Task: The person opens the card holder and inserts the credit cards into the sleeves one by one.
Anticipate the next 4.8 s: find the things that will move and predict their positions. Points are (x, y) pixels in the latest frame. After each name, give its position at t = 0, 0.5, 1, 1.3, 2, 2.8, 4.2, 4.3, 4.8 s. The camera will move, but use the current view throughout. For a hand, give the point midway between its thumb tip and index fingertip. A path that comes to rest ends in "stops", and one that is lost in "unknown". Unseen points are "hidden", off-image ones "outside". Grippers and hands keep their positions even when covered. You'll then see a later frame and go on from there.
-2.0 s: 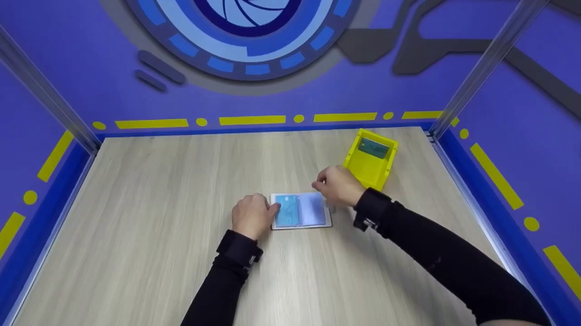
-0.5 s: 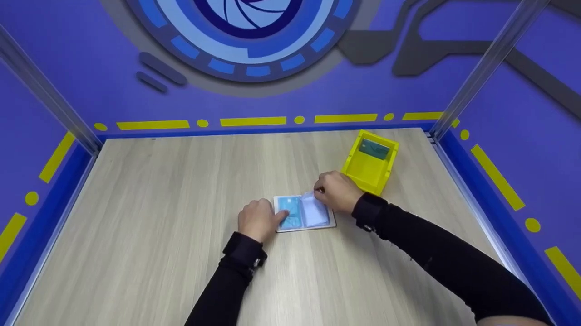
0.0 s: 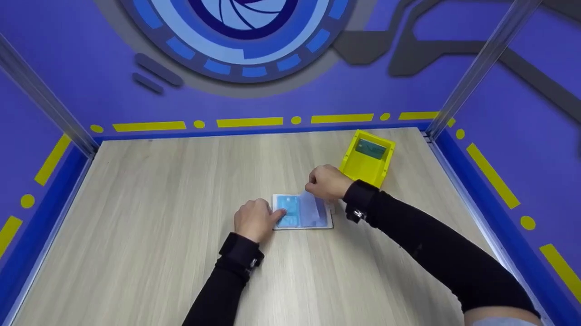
light blue credit card: (370, 149) (370, 149) (370, 149) (370, 149) (370, 149) (370, 149) (372, 144) (372, 144) (385, 133)
right hand: (311, 193) (293, 195) (288, 196) (289, 179) (342, 153) (383, 142) (390, 146) (390, 145) (398, 143)

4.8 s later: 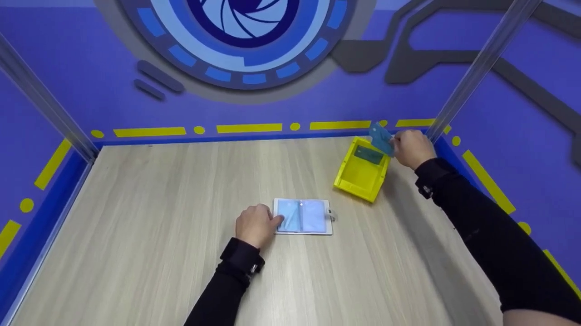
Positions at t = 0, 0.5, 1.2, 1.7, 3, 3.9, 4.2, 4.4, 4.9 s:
light blue credit card: (382, 139) (371, 145) (369, 148) (357, 139) (307, 210) (295, 212) (289, 213) (286, 212) (283, 214)
right hand: (395, 149) (383, 151) (382, 150) (370, 152) (324, 216) (314, 222) (309, 223) (305, 223) (304, 223)

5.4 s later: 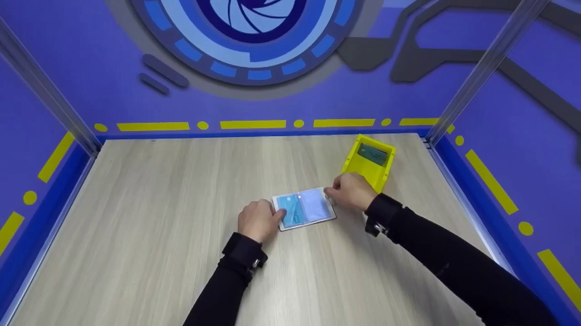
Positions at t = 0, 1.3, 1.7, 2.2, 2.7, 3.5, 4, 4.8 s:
white card holder with clear sleeves: (303, 209) (313, 213) (305, 218) (299, 222) (312, 220) (311, 215) (317, 208) (319, 188)
left hand: (283, 218) (292, 225) (293, 226) (273, 214) (290, 210) (297, 223) (294, 222) (291, 213)
right hand: (331, 196) (339, 200) (301, 204) (287, 216) (308, 207) (318, 207) (319, 202) (321, 192)

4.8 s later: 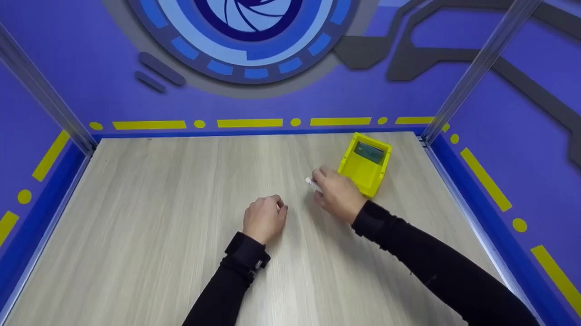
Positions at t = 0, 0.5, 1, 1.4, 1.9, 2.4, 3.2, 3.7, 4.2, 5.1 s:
white card holder with clear sleeves: (316, 187) (294, 208) (304, 214) (303, 215) (303, 214) (298, 214) stops
left hand: (288, 211) (284, 211) (289, 217) (290, 218) (289, 215) (287, 215) (292, 225) stops
right hand: (317, 190) (298, 218) (320, 213) (321, 217) (320, 217) (320, 219) (312, 213) (306, 216) stops

